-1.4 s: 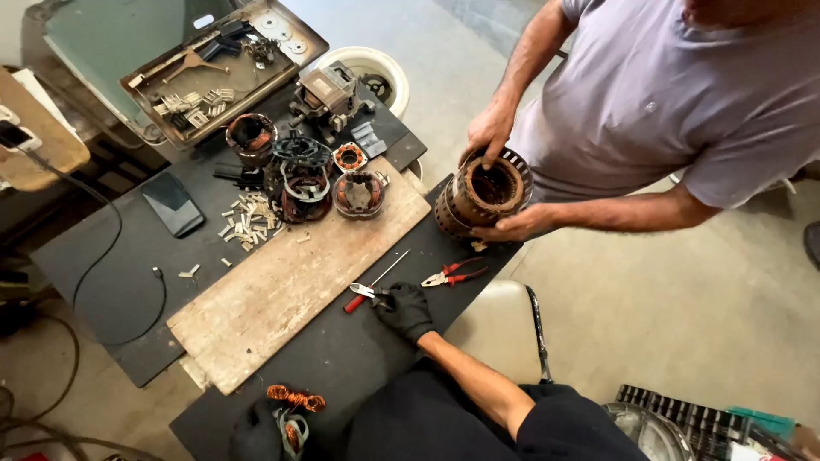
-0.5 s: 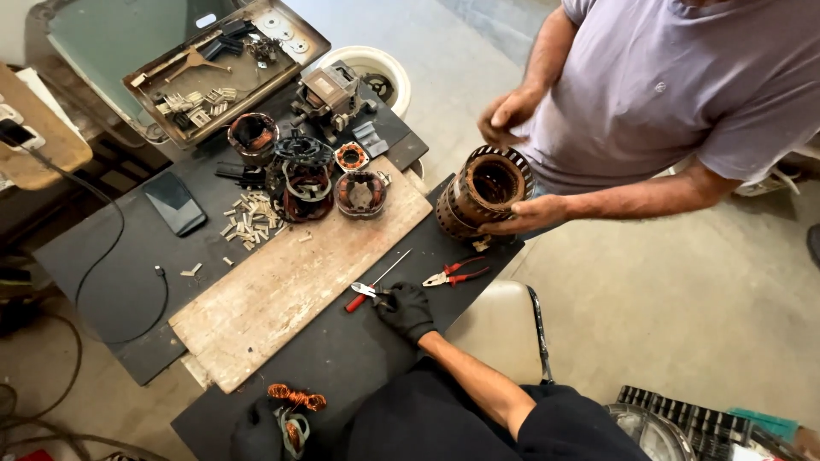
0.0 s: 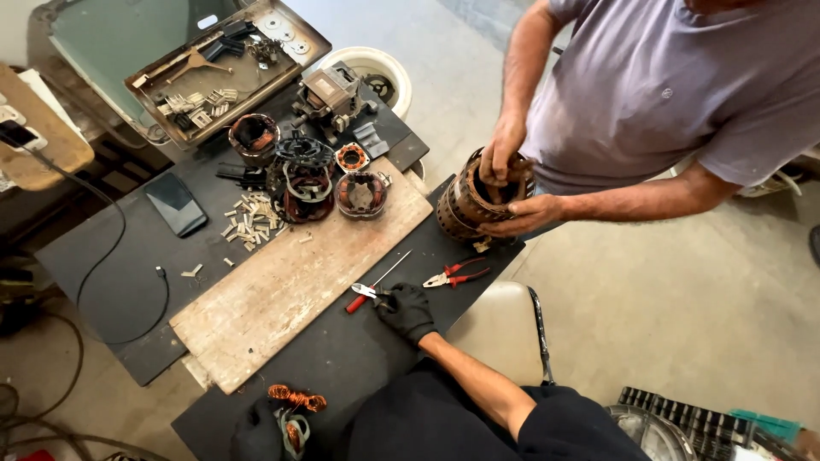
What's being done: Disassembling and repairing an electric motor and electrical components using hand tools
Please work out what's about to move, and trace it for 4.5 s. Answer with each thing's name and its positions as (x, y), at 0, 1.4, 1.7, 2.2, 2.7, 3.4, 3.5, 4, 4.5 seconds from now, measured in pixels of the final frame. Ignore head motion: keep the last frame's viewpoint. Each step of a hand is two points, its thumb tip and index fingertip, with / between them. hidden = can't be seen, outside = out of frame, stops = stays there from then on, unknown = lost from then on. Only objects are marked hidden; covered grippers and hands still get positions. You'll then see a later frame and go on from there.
small motor stator with copper windings: (292, 432) (293, 430) (293, 430) (294, 429) (294, 430) (294, 431) (293, 432) (274, 451) outside
left hand: (258, 397)/(265, 418) (259, 399)/(266, 418) (259, 398)/(265, 413) (258, 398)/(266, 419) (259, 398)/(270, 414) (258, 400)/(261, 419) (258, 402)/(261, 421) (215, 435)/(225, 427) outside
right hand: (379, 301)/(386, 303) (375, 301)/(378, 296) (376, 301)/(380, 297) (378, 298)/(383, 301) (376, 301)/(383, 300) (376, 300)/(376, 297) (375, 300)/(375, 295) (371, 317)/(384, 319) (292, 425)/(293, 398)

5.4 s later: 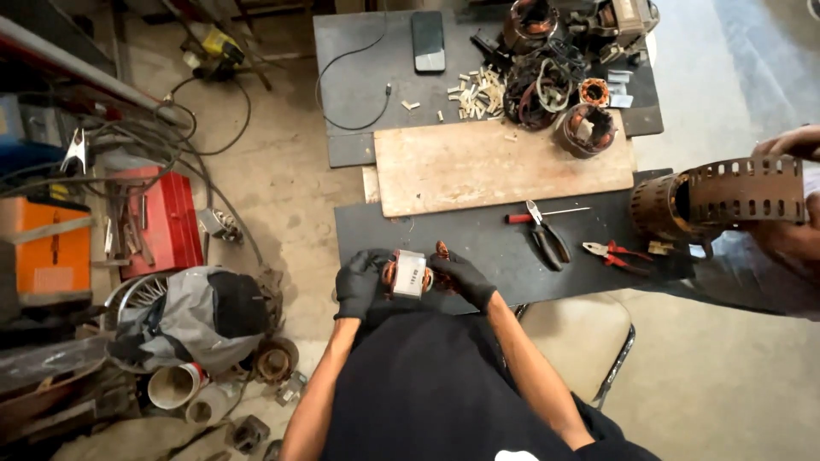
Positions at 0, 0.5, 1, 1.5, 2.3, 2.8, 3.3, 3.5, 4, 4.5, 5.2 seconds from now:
coiled copper wire bundle: (442, 260) (461, 272) (478, 275) (442, 258) (505, 252) (506, 241) stops
left hand: (381, 255)/(381, 249) (390, 249)/(392, 246) (384, 248)/(390, 244) (389, 260)/(382, 258) (382, 255)/(381, 252) (387, 255)/(386, 252) (400, 262)/(396, 256) (395, 261)/(393, 252) (400, 264)/(395, 254) (390, 277)/(394, 262) (395, 277)/(402, 267)
right hand: (429, 266)/(427, 264) (451, 275)/(448, 266) (465, 278)/(463, 271) (424, 267)/(426, 260) (488, 250)/(495, 244) (438, 268)/(432, 254) (424, 267)/(422, 262) (421, 267)/(425, 261) (426, 275)/(427, 268) (431, 268)/(433, 264) (544, 232)/(558, 224)

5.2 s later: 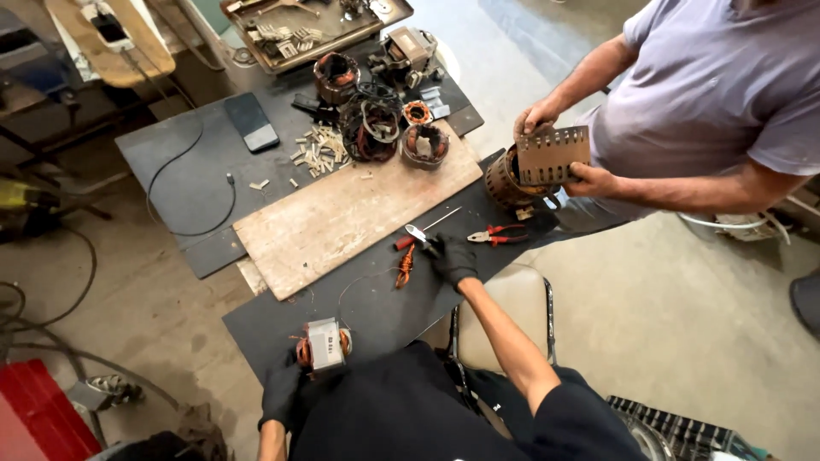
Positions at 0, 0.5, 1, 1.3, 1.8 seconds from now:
black-handled cutting pliers: (429, 245) (457, 243) (555, 227) (506, 237) (466, 241)
right hand: (426, 249)/(435, 235) (455, 252)/(446, 254) (520, 259)/(518, 235) (501, 233)/(520, 241) (462, 262)/(454, 243)

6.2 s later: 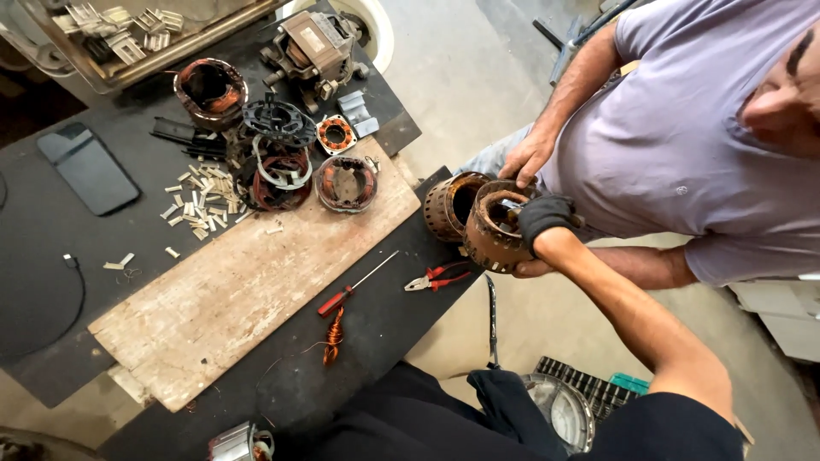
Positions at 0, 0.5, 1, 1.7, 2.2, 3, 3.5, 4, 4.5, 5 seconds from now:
black-handled cutting pliers: (518, 209) (525, 228) (380, 319) (371, 337) stops
right hand: (525, 236)/(549, 223) (532, 265)/(543, 256) (379, 339)/(386, 319) (276, 457)/(269, 430) outside/(248, 448) outside/(254, 454) (260, 451)/(260, 437) outside/(253, 449) (261, 457)/(261, 440) (254, 449)/(252, 431)

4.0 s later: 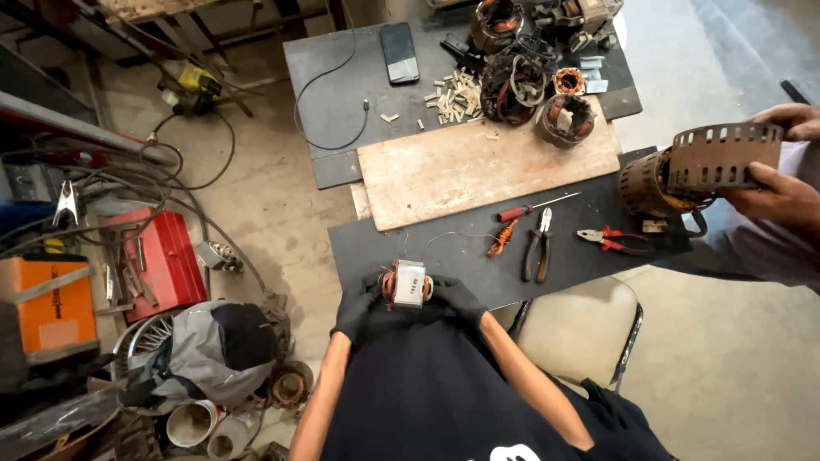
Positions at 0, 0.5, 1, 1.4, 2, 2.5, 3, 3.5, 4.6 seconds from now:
right hand: (421, 288)/(419, 280) (429, 281)/(429, 273) (417, 283)/(417, 274) (500, 263)/(500, 251) (537, 241)/(549, 243) (543, 231)/(544, 228) (453, 285)/(453, 279) (438, 285)/(441, 276) (427, 283)/(421, 278)

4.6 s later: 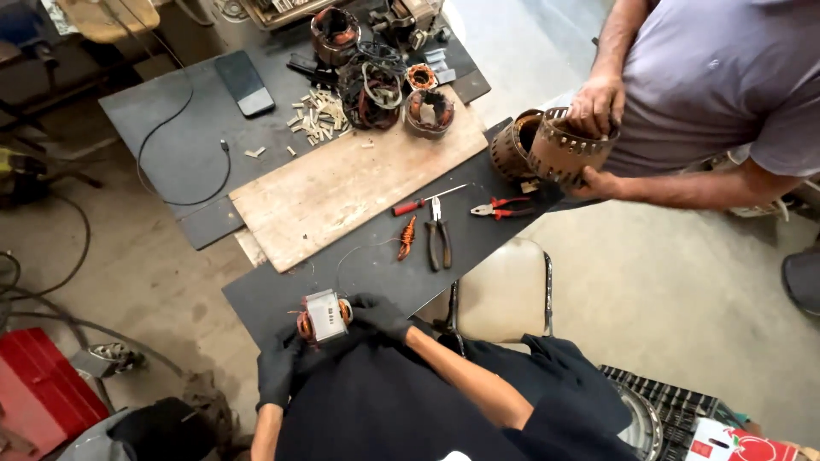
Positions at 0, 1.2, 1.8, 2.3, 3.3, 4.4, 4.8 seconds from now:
left hand: (302, 333)/(303, 323) (313, 320)/(310, 318) (297, 320)/(295, 321) (302, 325)/(302, 331) (314, 332)/(313, 322) (295, 335)/(300, 324) (286, 337)/(288, 323)
right hand: (344, 309)/(337, 307) (338, 313)/(333, 307) (341, 308)/(337, 297) (333, 329)/(327, 314) (346, 301)/(347, 301) stops

